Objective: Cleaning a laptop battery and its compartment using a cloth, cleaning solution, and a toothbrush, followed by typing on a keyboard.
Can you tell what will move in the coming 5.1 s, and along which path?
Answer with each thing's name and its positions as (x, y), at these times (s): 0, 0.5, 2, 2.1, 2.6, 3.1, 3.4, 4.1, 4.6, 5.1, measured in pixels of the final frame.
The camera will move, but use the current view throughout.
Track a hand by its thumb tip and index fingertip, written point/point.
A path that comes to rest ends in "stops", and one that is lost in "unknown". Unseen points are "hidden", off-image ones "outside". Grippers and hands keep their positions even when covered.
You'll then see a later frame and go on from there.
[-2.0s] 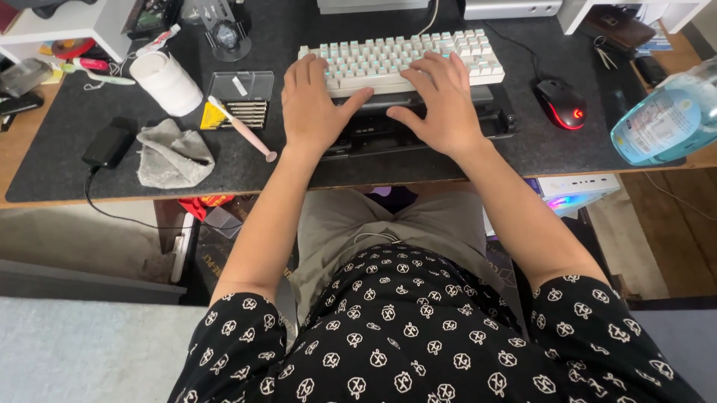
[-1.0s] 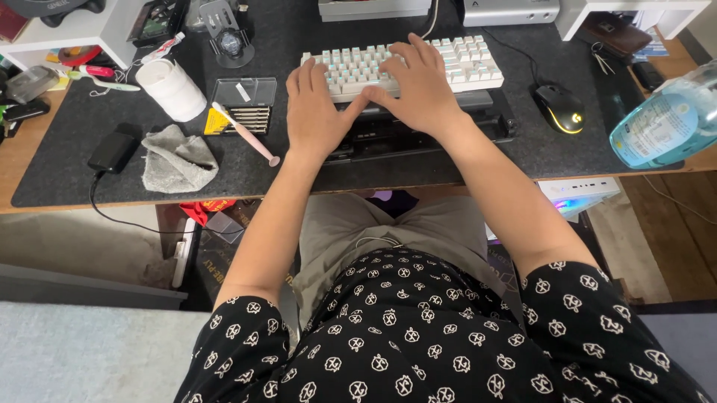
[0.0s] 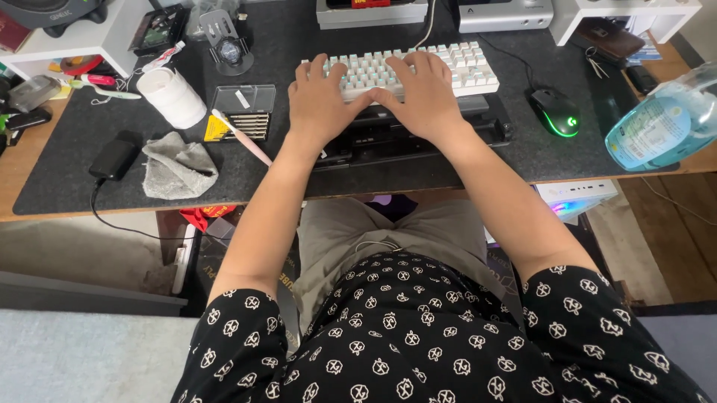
white keyboard: (398, 73) (398, 73) (398, 73) (398, 73) (398, 73) (398, 73) (398, 73) (393, 66) (383, 41) (379, 38)
left hand: (373, 93)/(342, 72) (374, 96)/(336, 67) (365, 99)/(322, 75) (365, 99)/(323, 71) (363, 99)/(332, 76) (365, 99)/(343, 65) (369, 99)/(343, 66) (330, 41)/(297, 49) (319, 20)/(297, 32) (329, 51)/(281, 34)
right hand: (375, 90)/(388, 61) (396, 80)/(419, 45) (373, 101)/(383, 74) (374, 101)/(385, 76) (363, 100)/(373, 77) (368, 105)/(379, 88) (405, 71)/(431, 52) (477, 18)/(480, 39) outside/(453, 6) (429, 29)/(461, 13)

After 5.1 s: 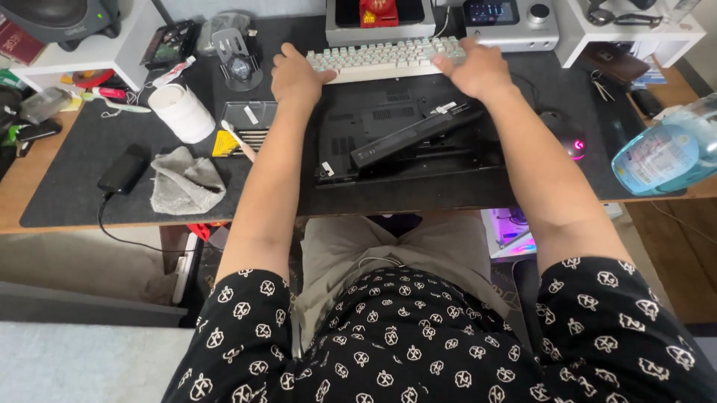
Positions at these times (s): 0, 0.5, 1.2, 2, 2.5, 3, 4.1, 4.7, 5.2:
long black laptop battery: (416, 135) (416, 135) (416, 135) (416, 135) (422, 149) (361, 149) (83, 193) stops
left hand: (335, 70)/(290, 53) (351, 77)/(324, 72) (312, 177)/(306, 166) (341, 198)/(334, 189) (366, 172)/(353, 146) (339, 175)/(321, 151) (191, 163)/(175, 156) (333, 122)/(310, 111) (322, 49)/(309, 62)
right hand: (435, 53)/(467, 37) (437, 65)/(455, 47) (507, 157)/(515, 136) (534, 131)/(559, 104) (534, 134)/(553, 110) (533, 134)/(551, 112) (486, 138)/(503, 119) (477, 99)/(480, 89) (451, 32)/(447, 49)

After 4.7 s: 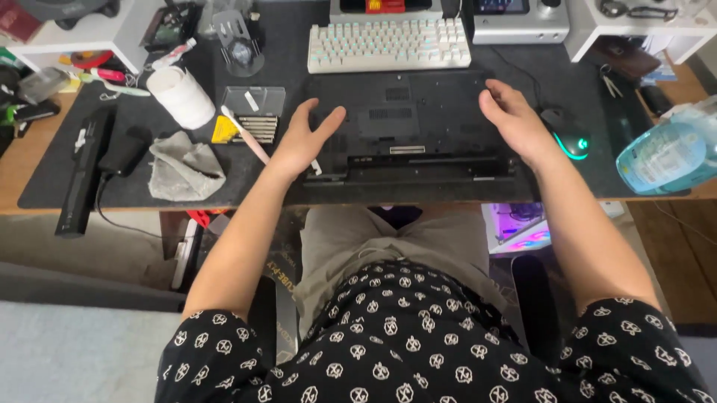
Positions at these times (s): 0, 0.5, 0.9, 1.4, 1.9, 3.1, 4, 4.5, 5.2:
white keyboard: (389, 46) (387, 48) (397, 67) (406, 109) (404, 103) stops
left hand: (339, 108)/(315, 98) (329, 34)/(315, 48) (332, 58)/(301, 64) (342, 142)/(304, 117) (366, 122)/(330, 97) (379, 130)/(341, 95) (373, 130)/(345, 114) (375, 129)/(343, 116) (375, 130)/(341, 105)
right hand: (486, 88)/(489, 79) (462, 19)/(456, 37) (483, 51)/(484, 55) (534, 119)/(568, 88) (542, 128)/(549, 111) (389, 138)/(398, 106) (374, 132)/(387, 107) (377, 127)/(391, 97) (371, 132)/(385, 107)

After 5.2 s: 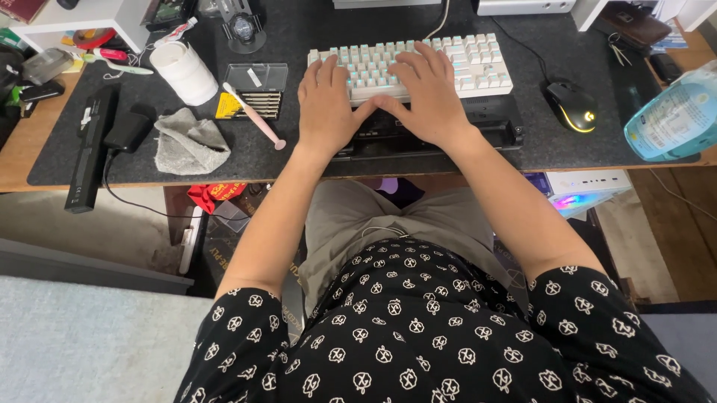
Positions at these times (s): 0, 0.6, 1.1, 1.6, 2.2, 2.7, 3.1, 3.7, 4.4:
left hand: (380, 100)/(345, 76) (391, 103)/(369, 63) (389, 97)/(362, 61) (383, 100)/(330, 64) (381, 101)/(339, 65) (382, 100)/(339, 67) (380, 101)/(339, 66) (384, 97)/(331, 54) (380, 98)/(332, 65)
right hand: (376, 101)/(389, 75) (408, 70)/(437, 41) (380, 95)/(385, 76) (391, 89)/(403, 73) (396, 86)/(408, 67) (395, 88)/(407, 68) (394, 89)/(406, 68) (382, 105)/(393, 81) (374, 99)/(389, 82)

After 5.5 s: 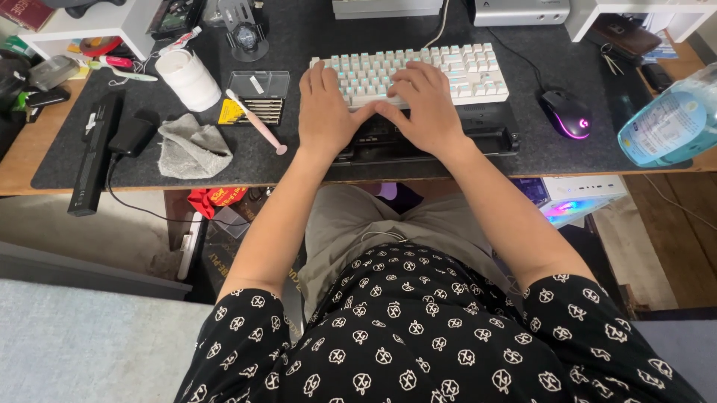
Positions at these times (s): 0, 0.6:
right hand: (379, 106)/(390, 96) (432, 85)/(449, 67)

